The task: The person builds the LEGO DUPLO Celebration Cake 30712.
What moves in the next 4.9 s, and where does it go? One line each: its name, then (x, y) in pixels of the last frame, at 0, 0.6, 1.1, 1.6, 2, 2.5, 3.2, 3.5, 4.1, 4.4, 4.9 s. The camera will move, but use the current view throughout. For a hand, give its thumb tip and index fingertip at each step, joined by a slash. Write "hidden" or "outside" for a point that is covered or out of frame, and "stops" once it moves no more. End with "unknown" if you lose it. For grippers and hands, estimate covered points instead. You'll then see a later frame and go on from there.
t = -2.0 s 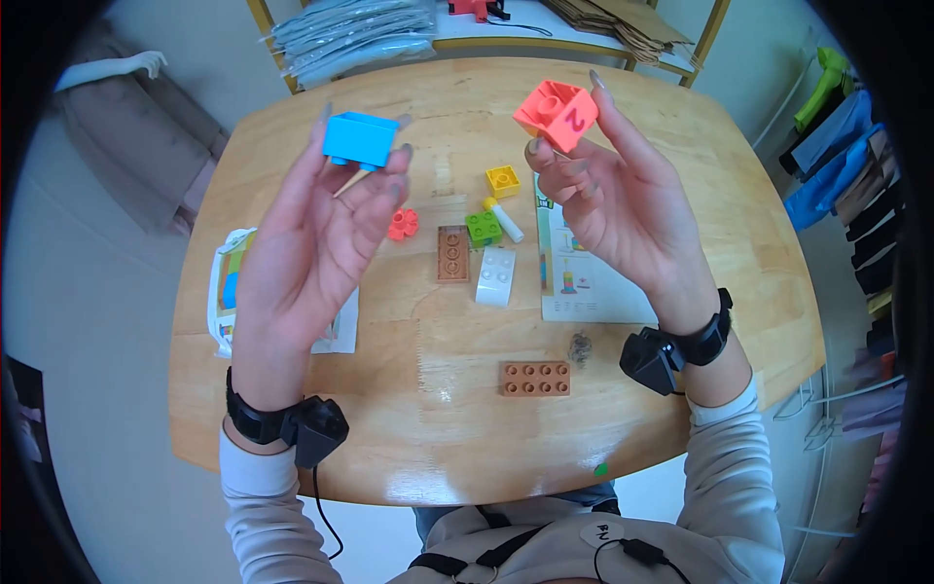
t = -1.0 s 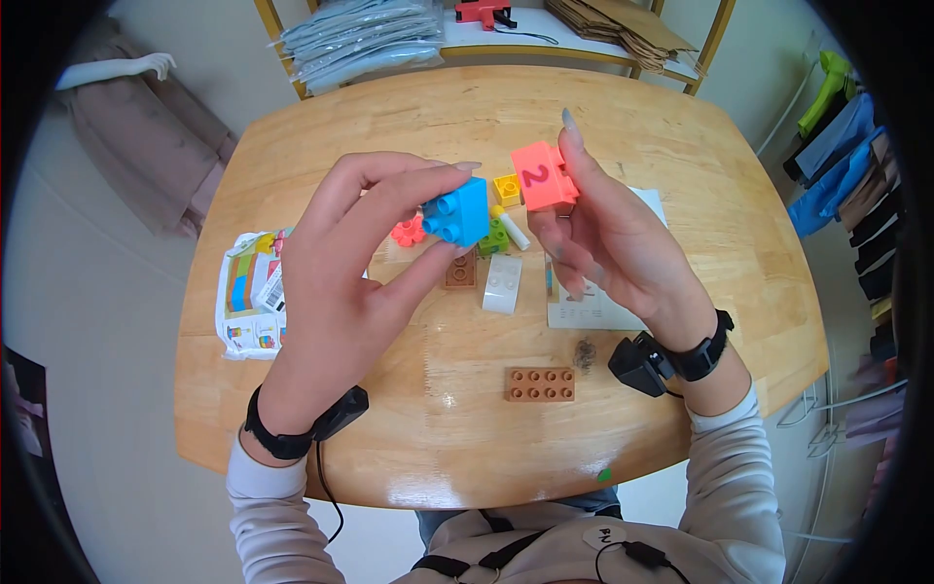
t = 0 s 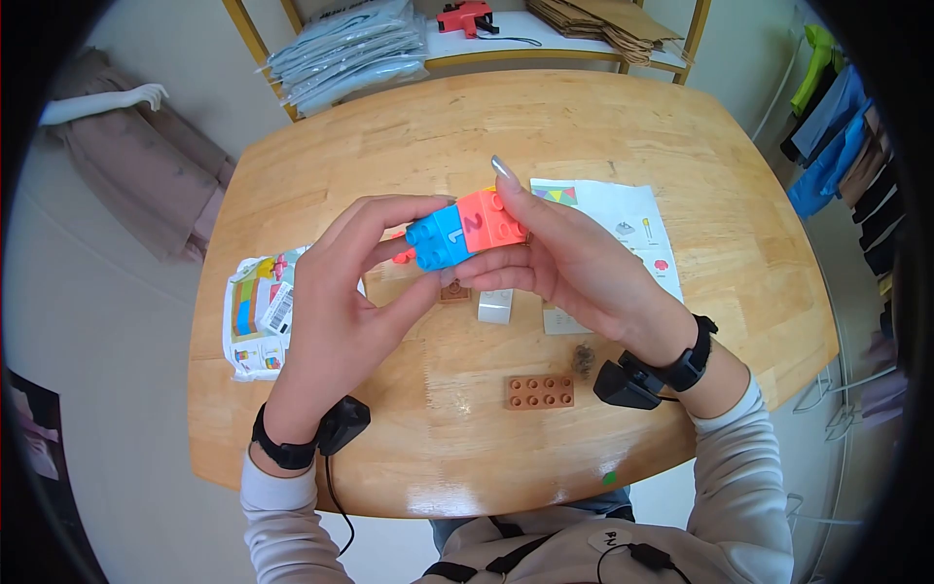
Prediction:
blue square brick: (436, 239) (480, 342) (490, 365) (488, 367) (485, 365) (475, 361) stops
coral square brick with number 2: (490, 220) (510, 332) (506, 345) (505, 354) (509, 347) stops
green square brick: (483, 247) (483, 247) (483, 247) (483, 247) (483, 247) (483, 247) (483, 247) (483, 246) (484, 210) (480, 124) (461, 108)
yellow square brick: (499, 198) (499, 198) (499, 198) (499, 198) (499, 198) (499, 198) (499, 198) (499, 198) (522, 171) (524, 112) (510, 98)
left hand: (433, 273)/(435, 194) (479, 362)/(478, 326) (493, 380)/(495, 337) (496, 377)/(492, 345) (500, 379)/(489, 337) (437, 239)/(444, 201) (450, 238)/(464, 214) (462, 247)/(484, 219) (482, 220)/(490, 192) (481, 125)/(477, 106) (464, 115)/(469, 101)
right hand: (512, 154)/(454, 217) (501, 326)/(538, 324) (515, 343)/(545, 351) (529, 362)/(544, 359) (519, 350)/(556, 349) (616, 151)/(613, 153) (592, 171)/(572, 167) (566, 165)/(537, 157) (525, 183)/(507, 157) (514, 131)/(512, 107) (509, 99)/(504, 91)

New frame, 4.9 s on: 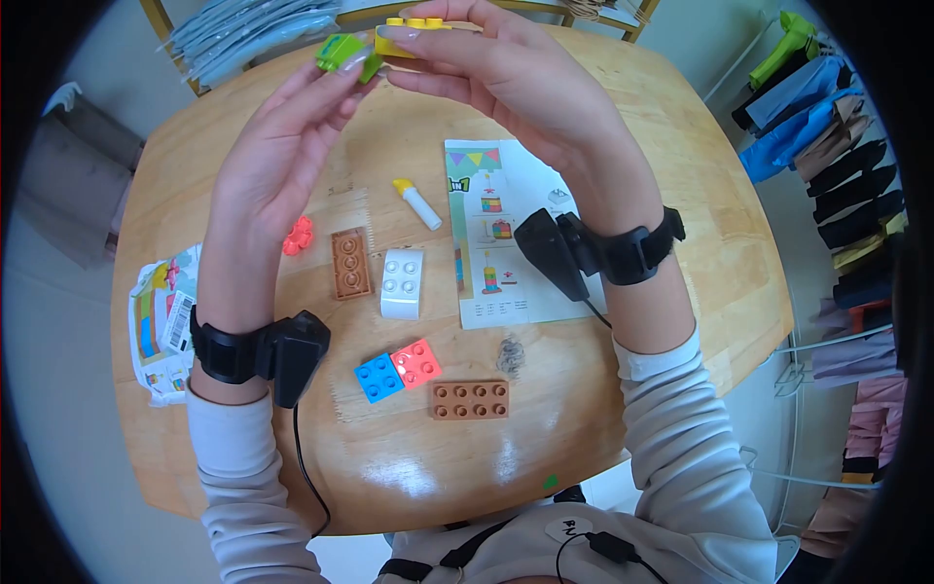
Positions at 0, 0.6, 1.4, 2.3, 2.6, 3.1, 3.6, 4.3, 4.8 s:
blue square brick: (378, 377) (378, 377) (378, 377) (378, 377) (378, 377) (385, 374) (392, 372) (472, 416) hidden
coral square brick with number 2: (416, 362) (416, 362) (416, 362) (416, 362) (416, 362) (412, 364) (408, 365) (499, 416) (493, 422)
green square brick: (347, 57) (347, 59) (369, 147) hidden hidden (462, 402) (462, 402) hidden hidden
yellow square brick: (409, 36) (423, 21) (425, 119) (491, 401) (499, 406) (497, 403) (497, 403) hidden hidden
left hand: (343, 65)/(359, 47) (369, 82)/(347, 26) (384, 181)/(375, 107) (442, 428)/(449, 391) (451, 430)/(456, 395) (455, 454)/(453, 389) (380, 395)/(365, 351) (461, 447)/(465, 396) (463, 428)/(450, 397)
right hand: (401, 36)/(404, 29) (418, 53)/outside (425, 153)/(448, 67) (508, 421)/(501, 381) (508, 422)/(516, 395) (516, 427)/(508, 377) (434, 359)/(423, 339) (507, 436)/(511, 401) (500, 440)/(507, 398)

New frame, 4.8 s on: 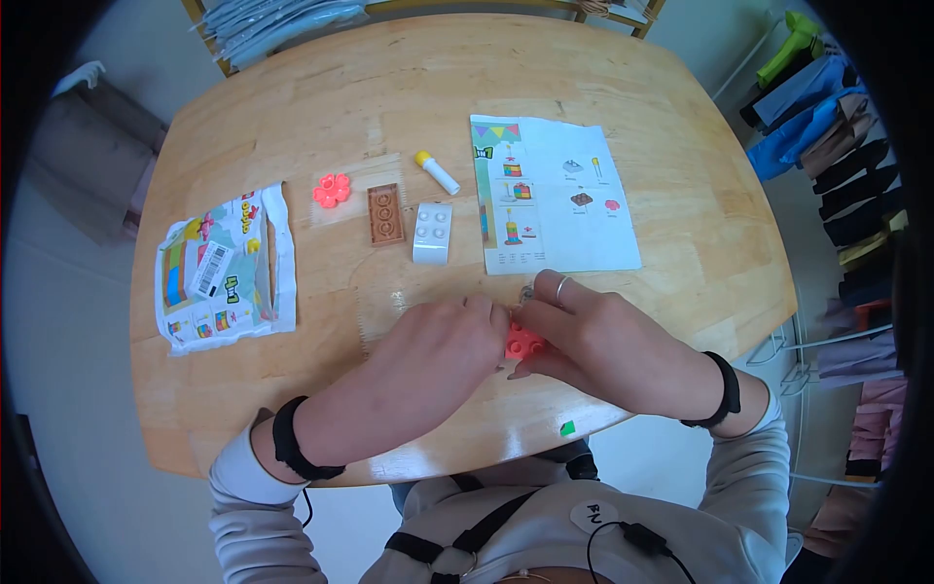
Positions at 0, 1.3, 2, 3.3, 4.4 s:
blue square brick: hidden (362, 305) (364, 277) hidden hidden
coral square brick with number 2: (521, 342) (388, 304) (390, 276) (382, 249) hidden
brown 2x4 plate: (385, 213) (384, 220) (397, 244) (364, 265) (324, 277)
white curved brick: (432, 232) (432, 232) hidden (439, 226) (367, 254)
left hand: (488, 363)/(478, 330) (371, 342)/(348, 293) (383, 315)/(344, 272) (344, 302)/(337, 253) (347, 301)/(323, 236)
right hand: (525, 368)/(532, 325) (402, 197)/(366, 198) (433, 263)/(416, 227) (470, 216)/(445, 202) (379, 266)/(354, 227)

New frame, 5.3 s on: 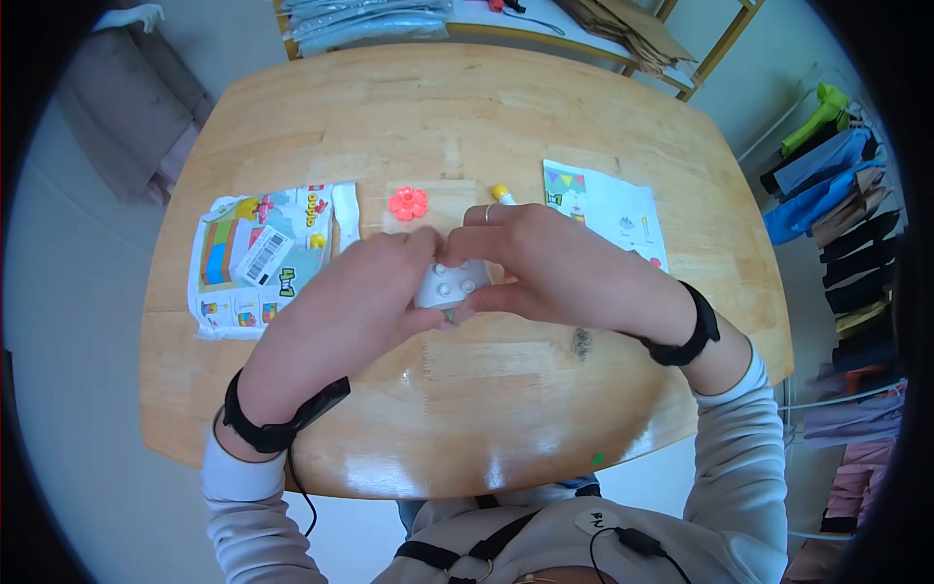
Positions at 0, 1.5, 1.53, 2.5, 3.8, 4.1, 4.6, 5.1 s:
white curved brick: (451, 282) (441, 300) (441, 300) (445, 299) (457, 295) (450, 300) (453, 304) (444, 305)
coral flower piece: (407, 203) (467, 279) (468, 279) (473, 276) (539, 212) (575, 212) stops
left hand: (442, 318)/(427, 259) (437, 333)/(427, 290) (436, 332)/(427, 289) (439, 333)/(429, 287) (468, 325)/(454, 273) (460, 327)/(446, 272) (459, 327)/(460, 274) (449, 332)/(465, 275)
right hand: (475, 303)/(454, 262) (493, 285)/(464, 261) (493, 282)/(466, 259) (497, 280)/(462, 248) (608, 192)/(612, 211) (487, 333)/(495, 269) (478, 322)/(491, 280) (474, 325)/(499, 290)

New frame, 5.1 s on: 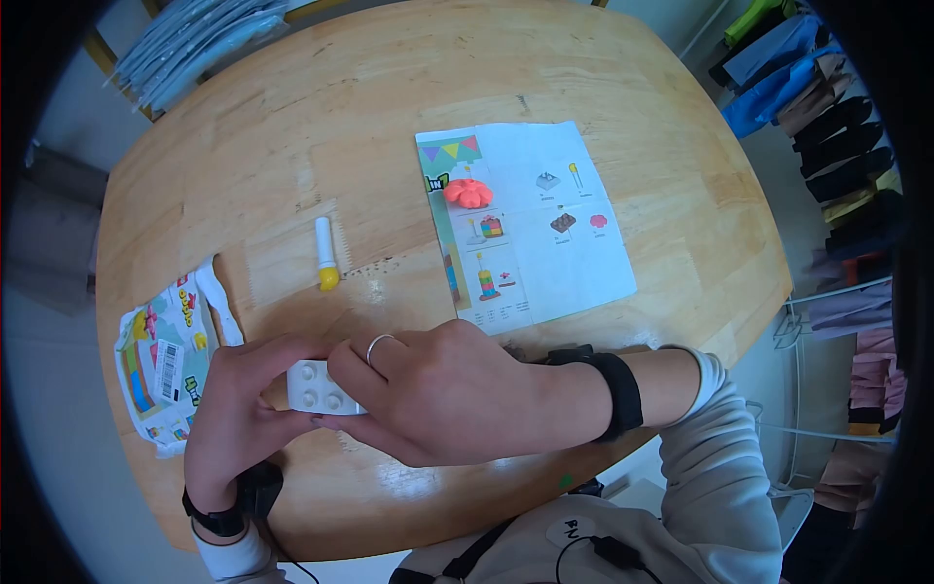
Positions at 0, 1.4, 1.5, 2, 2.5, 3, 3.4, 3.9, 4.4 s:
brown 2x4 plate: hidden (335, 381) (338, 379) (334, 382) (338, 380) (328, 384) (349, 374) (336, 379) (297, 375)
white curved brick: (323, 387) (349, 342) (387, 309) (416, 323) stops
coral flower piece: (468, 193) (468, 193) (468, 193) (464, 187) (346, 341) (352, 364) (356, 380) (321, 369) (294, 360)
left hand: (334, 420)/(325, 354) (353, 408)/(324, 353) (352, 412)/(323, 358) (351, 415)/(321, 371) (357, 412)/(323, 360) (361, 410)/(325, 364) (374, 410)/(313, 363) (366, 427)/(341, 371) (286, 411)/(256, 366)
right hand: (347, 419)/(362, 369) (358, 383)/(408, 350) (396, 348)/(444, 313) (452, 201)/(457, 156) (323, 334)/(328, 307) (275, 368)/(309, 342) (256, 323)/(330, 334) (255, 332)/(313, 304) (322, 273)/(289, 266)

